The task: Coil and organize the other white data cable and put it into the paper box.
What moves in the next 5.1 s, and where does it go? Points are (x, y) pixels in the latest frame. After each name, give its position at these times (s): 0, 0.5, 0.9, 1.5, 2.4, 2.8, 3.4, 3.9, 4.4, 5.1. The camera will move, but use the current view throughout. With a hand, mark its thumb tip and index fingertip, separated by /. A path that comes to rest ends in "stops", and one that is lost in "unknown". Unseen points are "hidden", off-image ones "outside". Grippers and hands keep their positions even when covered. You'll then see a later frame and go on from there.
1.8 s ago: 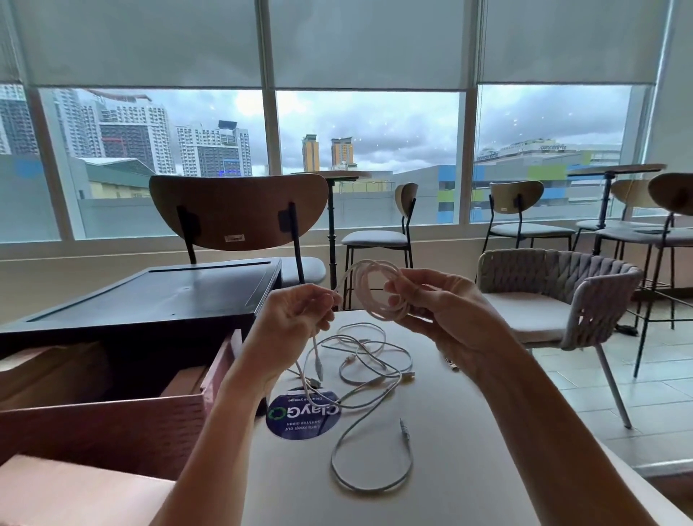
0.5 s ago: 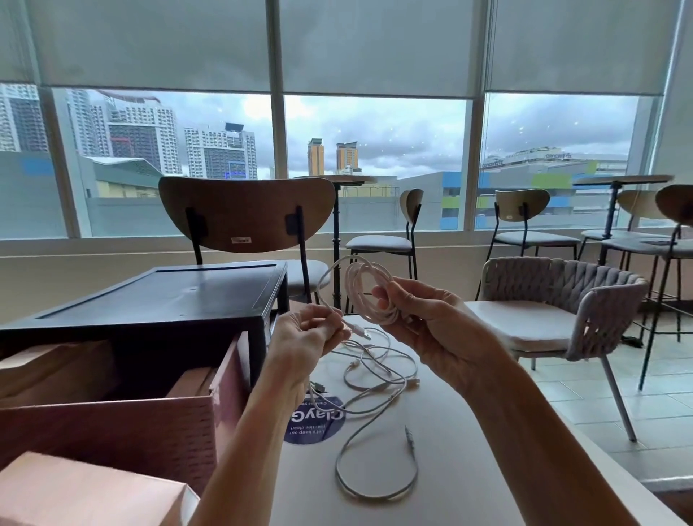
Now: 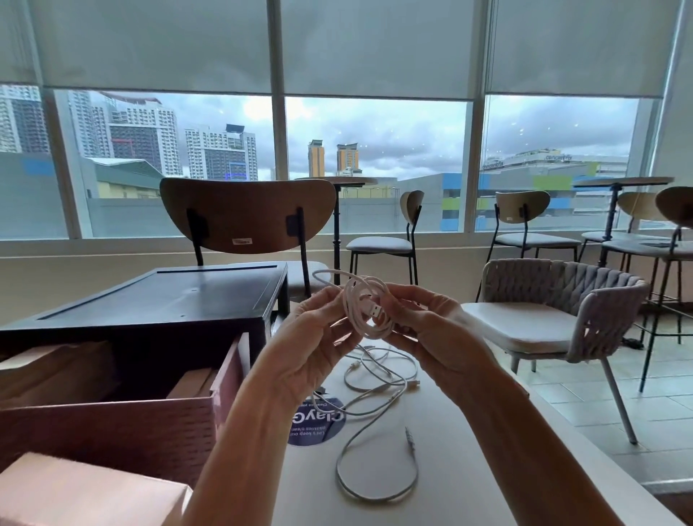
white data cable: (367, 306) (382, 299) (421, 294) (372, 309) (335, 292) (360, 309) (366, 318) (362, 328) (367, 337) (377, 345)
left hand: (355, 297)/(361, 293) (381, 317)/(379, 299) (370, 380)/(384, 380) (365, 293)/(359, 274) (317, 278)/(329, 277) (344, 284)/(360, 287) (355, 295)/(371, 286) (351, 303)/(358, 297) (364, 311)/(369, 307) (377, 324)/(376, 323)
right hand: (380, 300)/(373, 290) (394, 293)/(395, 287) (432, 288)/(435, 281) (382, 293)/(382, 288) (354, 297)/(344, 297) (403, 289)/(384, 295) (385, 337)/(373, 333) (388, 326)/(367, 326) (385, 346)/(377, 337) (387, 346)/(376, 330)

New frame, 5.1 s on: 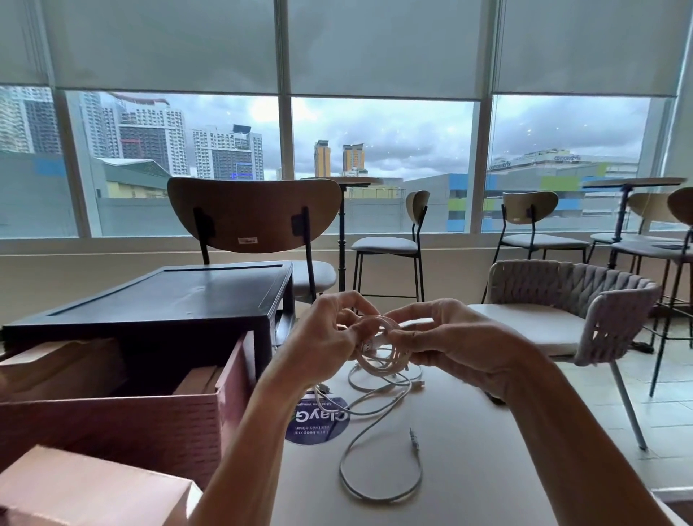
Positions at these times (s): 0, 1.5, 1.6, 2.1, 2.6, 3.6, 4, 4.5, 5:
white data cable: (381, 345) (386, 330) (387, 327) (385, 326) (384, 318) (433, 369) (484, 499) outside outside
left hand: (381, 324)/(380, 322) (354, 312)/(356, 312) (351, 311)/(352, 309) (381, 314)/(383, 302) (370, 310)/(372, 290) (411, 350)/(417, 336) (456, 485)/(457, 466) outside outside/(486, 499)
right hand: (391, 346)/(380, 330) (395, 334)/(392, 315) (396, 329)/(392, 312) (389, 322)/(385, 309) (394, 308)/(384, 295) (450, 354)/(443, 340) (489, 454)/(489, 456) outside (575, 510)/(563, 484)

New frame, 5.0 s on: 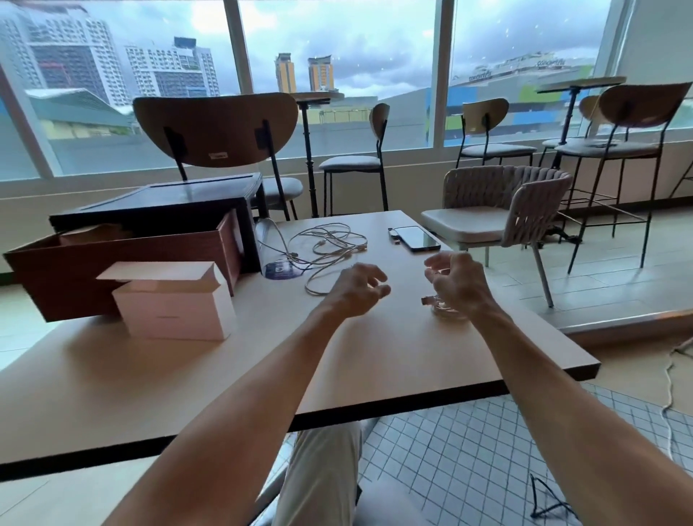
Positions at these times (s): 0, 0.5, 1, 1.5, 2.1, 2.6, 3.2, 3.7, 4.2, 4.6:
white data cable: (446, 309) (446, 309) (446, 309) (446, 309) (442, 305) (317, 269) (203, 267) (200, 285) (227, 273) hidden
grayish-white data cable: (327, 266) (326, 275) (318, 243) (328, 262) (317, 263) stops
pale pink paper box: (173, 302) (173, 302) (173, 302) (173, 302) (173, 302) (173, 302) (173, 302) (187, 325) (204, 313) (204, 297)
left hand: (390, 285)/(385, 278) (317, 291)/(318, 289) (301, 242)/(305, 241) (317, 282)/(321, 275) (430, 303)/(426, 300) (305, 278)/(305, 272) (107, 304)/(107, 307) (149, 305)/(135, 311) (167, 297)/(170, 293) (167, 304)/(157, 260)
right hand: (426, 270)/(425, 263) (343, 290)/(339, 284) (335, 232)/(333, 237) (345, 266)/(343, 266) (455, 298)/(454, 298) (325, 262)/(328, 254) (215, 270)/(223, 260) (209, 284)/(220, 274) (236, 270)/(248, 267) (230, 273)/(227, 274)

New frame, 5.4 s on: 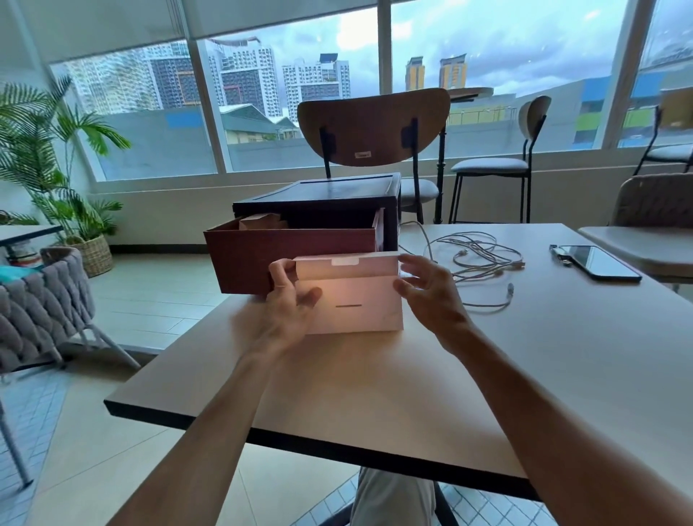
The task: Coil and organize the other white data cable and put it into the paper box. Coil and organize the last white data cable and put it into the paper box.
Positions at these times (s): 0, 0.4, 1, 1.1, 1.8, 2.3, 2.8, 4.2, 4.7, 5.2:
grayish-white data cable: (479, 279) (479, 279) (479, 279) (479, 279) (479, 279) (489, 282) (479, 250) (521, 170) (501, 161) (496, 161)
pale pink paper box: (349, 296) (340, 294) (318, 294) (318, 294) (308, 299) stops
left hand: (318, 287)/(296, 264) (305, 286)/(289, 267) (299, 306)/(275, 259) (300, 305)/(273, 257) (397, 275)/(402, 215) (485, 301)/(486, 299) (459, 239)/(463, 243) (511, 168)/(507, 174) (494, 138)/(491, 139) (482, 135)/(490, 138)
right hand: (396, 281)/(396, 255) (390, 290)/(391, 264) (381, 300)/(366, 271) (384, 302)/(365, 274) (483, 286)/(469, 266) (509, 302)/(502, 302) (494, 245)/(483, 244) (536, 157)/(529, 146) (497, 167)/(476, 165) (496, 144)/(475, 150)

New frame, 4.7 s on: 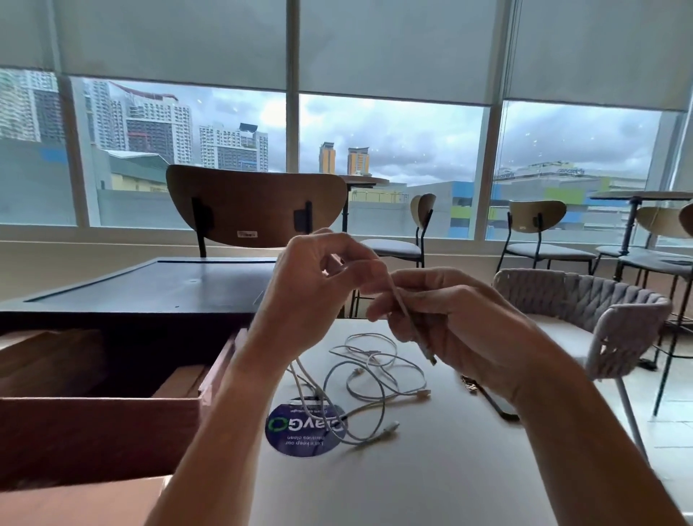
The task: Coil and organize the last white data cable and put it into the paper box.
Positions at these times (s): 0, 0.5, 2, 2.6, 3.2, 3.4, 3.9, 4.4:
grayish-white data cable: (398, 302) (391, 300) (394, 298) (406, 282) (448, 269) (462, 267) (464, 278) (417, 287)
left hand: (388, 266)/(384, 267) (372, 255)/(383, 260) (378, 257)/(369, 273) (373, 252)/(386, 256) (388, 325)/(412, 313) (396, 329)/(415, 324) (404, 289)/(410, 296) (396, 249)/(393, 251)
right hand: (394, 303)/(365, 300) (391, 275)/(362, 280) (396, 290)/(369, 298) (416, 255)/(391, 259) (455, 247)/(439, 226) (471, 247)/(460, 223) (474, 252)/(458, 235) (420, 279)/(395, 269)

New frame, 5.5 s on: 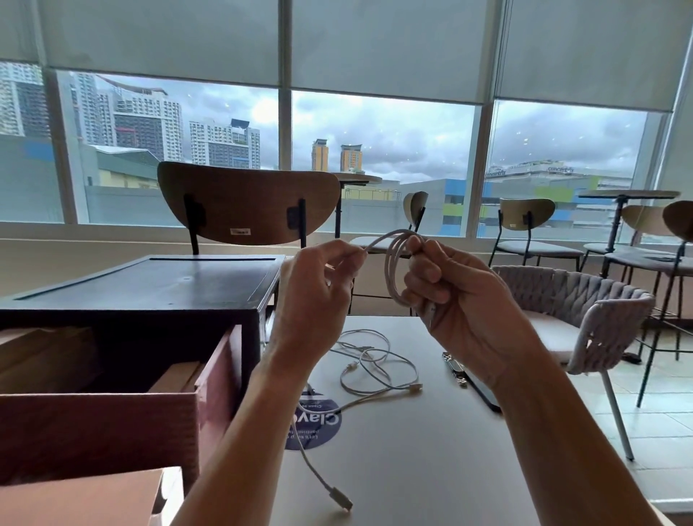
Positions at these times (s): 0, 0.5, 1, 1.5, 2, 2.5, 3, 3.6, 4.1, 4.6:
grayish-white data cable: (402, 267) (402, 293) (421, 282) (399, 312) (399, 301) (395, 298) (419, 282) (431, 296) (400, 300) (394, 306)
left hand: (363, 249)/(372, 253) (375, 259)/(385, 250) (362, 316)/(374, 303) (356, 260)/(369, 257) (337, 265)/(351, 262) (348, 262)/(350, 260) (384, 299)/(390, 288) (395, 327)/(405, 317) (382, 288)/(387, 288) (365, 263)/(364, 263)
right hand: (421, 246)/(401, 248) (403, 274)/(373, 274) (434, 267)/(416, 258) (404, 302)/(373, 307) (404, 290)/(367, 290) (404, 289)/(382, 284) (437, 268)/(403, 252) (440, 274)/(422, 269) (397, 285)/(376, 291) (389, 292)/(360, 297)

